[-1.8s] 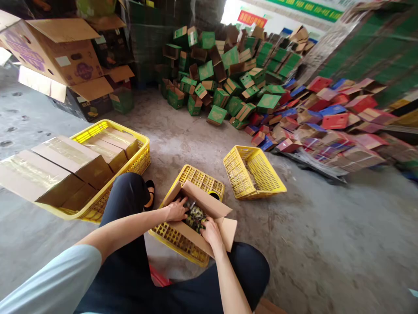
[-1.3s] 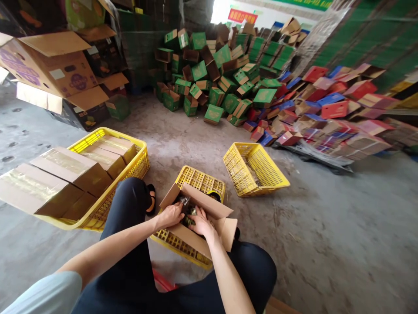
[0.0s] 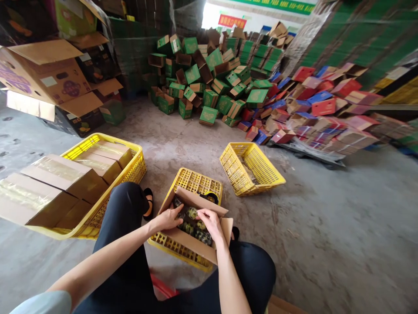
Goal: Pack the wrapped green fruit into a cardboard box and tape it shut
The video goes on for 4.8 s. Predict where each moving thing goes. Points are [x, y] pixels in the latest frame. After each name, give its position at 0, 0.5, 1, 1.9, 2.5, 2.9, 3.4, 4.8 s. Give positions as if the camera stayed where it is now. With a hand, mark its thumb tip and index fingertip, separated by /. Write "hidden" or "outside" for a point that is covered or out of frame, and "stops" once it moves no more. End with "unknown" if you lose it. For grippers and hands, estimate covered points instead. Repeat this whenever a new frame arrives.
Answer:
left hand: [181, 220]/[183, 206] [187, 223]/[185, 228] [178, 218]/[176, 222] [183, 221]/[188, 216] [188, 211]/[188, 212] [184, 208]/[185, 212] [184, 216]/[187, 211] [189, 220]/[190, 224]
right hand: [199, 211]/[196, 214] [205, 223]/[201, 218] unknown

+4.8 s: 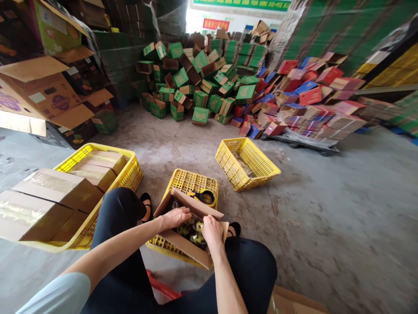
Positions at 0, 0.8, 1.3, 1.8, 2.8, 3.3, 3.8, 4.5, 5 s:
left hand: [185, 219]/[187, 223] [172, 208]/[174, 212] [171, 209]/[175, 213] [178, 216]/[181, 215] [186, 218]/[189, 218] unknown
right hand: [208, 224]/[203, 221] [186, 230]/[184, 223] [196, 222]/[191, 217] [204, 233]/[200, 232] [205, 228]/[200, 229] [205, 236]/[198, 235] [200, 234]/[197, 231] [200, 227]/[197, 216] [205, 220]/[201, 217]

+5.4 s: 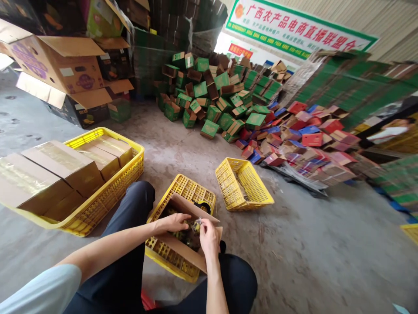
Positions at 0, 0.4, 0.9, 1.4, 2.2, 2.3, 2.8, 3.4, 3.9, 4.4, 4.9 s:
left hand: [187, 230]/[193, 219] [196, 230]/[201, 226] [196, 234]/[199, 216] [189, 212]/[192, 217] [194, 226]/[194, 217] [193, 221]/[194, 214] [189, 210]/[184, 216] [188, 209]/[189, 212] [190, 217]/[191, 215] [189, 229]/[193, 208] [190, 230]/[194, 215]
right hand: [202, 225]/[198, 223] [209, 224]/[207, 220] [206, 229]/[206, 225] [202, 230]/[206, 234] [205, 233]/[203, 232] [206, 233]/[204, 232] [204, 228]/[202, 228] [206, 229]/[206, 228] [206, 228]/[205, 224] [210, 228]/[206, 221] [206, 231]/[207, 229]

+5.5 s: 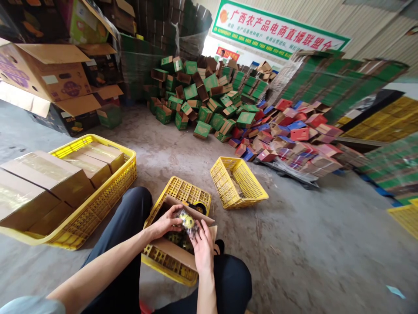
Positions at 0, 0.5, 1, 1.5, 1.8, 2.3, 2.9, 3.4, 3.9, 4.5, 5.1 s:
green fruit in black-dotted clear wrapper: [188, 222] [189, 223] [186, 230] [190, 230] [190, 231] [190, 227] [184, 237] [195, 229] [195, 229] [197, 232] [184, 225]
left hand: [183, 220]/[183, 207] [183, 222]/[186, 208] [185, 232]/[189, 218] [186, 228]/[191, 220] [186, 224]/[190, 232] [185, 232]/[186, 216] [175, 237]/[189, 225] [174, 231]/[179, 223] [176, 232]/[180, 222] [177, 231]/[183, 227] [182, 215]/[179, 222]
right hand: [201, 229]/[201, 219] [192, 232]/[196, 220] [190, 230]/[190, 222] [197, 229]/[197, 227] [201, 229]/[200, 227] [203, 226]/[200, 220] [184, 243]/[186, 228] [193, 233]/[198, 223] [192, 231]/[199, 222] [198, 234]/[200, 224] [186, 236]/[181, 237]

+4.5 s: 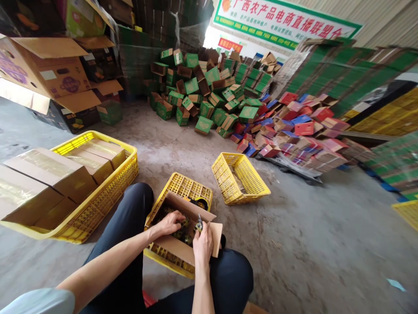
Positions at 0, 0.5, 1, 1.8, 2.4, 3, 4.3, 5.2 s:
green fruit in black-dotted clear wrapper: [199, 228] [186, 220] [188, 217] [188, 221] [191, 221] [190, 219] [194, 216] [191, 221]
left hand: [179, 226]/[185, 223] [184, 211]/[181, 217] [178, 200]/[177, 210] [186, 212]/[187, 213] [187, 218]/[189, 209] [186, 217]/[185, 210] [186, 214]/[185, 209] [187, 214]/[190, 212]
right hand: [200, 229]/[202, 220] [188, 232]/[183, 232] [195, 224]/[194, 216] [199, 227]/[196, 231] [193, 226]/[197, 218] [197, 228]/[203, 214] [204, 222]/[205, 223] [200, 227]/[202, 230]

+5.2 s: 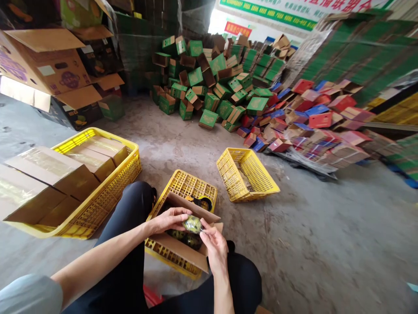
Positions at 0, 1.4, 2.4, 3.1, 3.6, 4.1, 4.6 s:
left hand: [188, 217]/[192, 213] [187, 216]/[189, 213] [188, 216]/[192, 208] [187, 232]/[193, 212] [189, 227]/[193, 213] [187, 220]/[188, 212] [186, 221]/[187, 209]
right hand: [202, 231]/[204, 235] [199, 235]/[203, 224] [204, 230]/[202, 229] [201, 230]/[204, 218] [198, 233]/[201, 225] [198, 233]/[196, 232] [212, 228]/[211, 219]

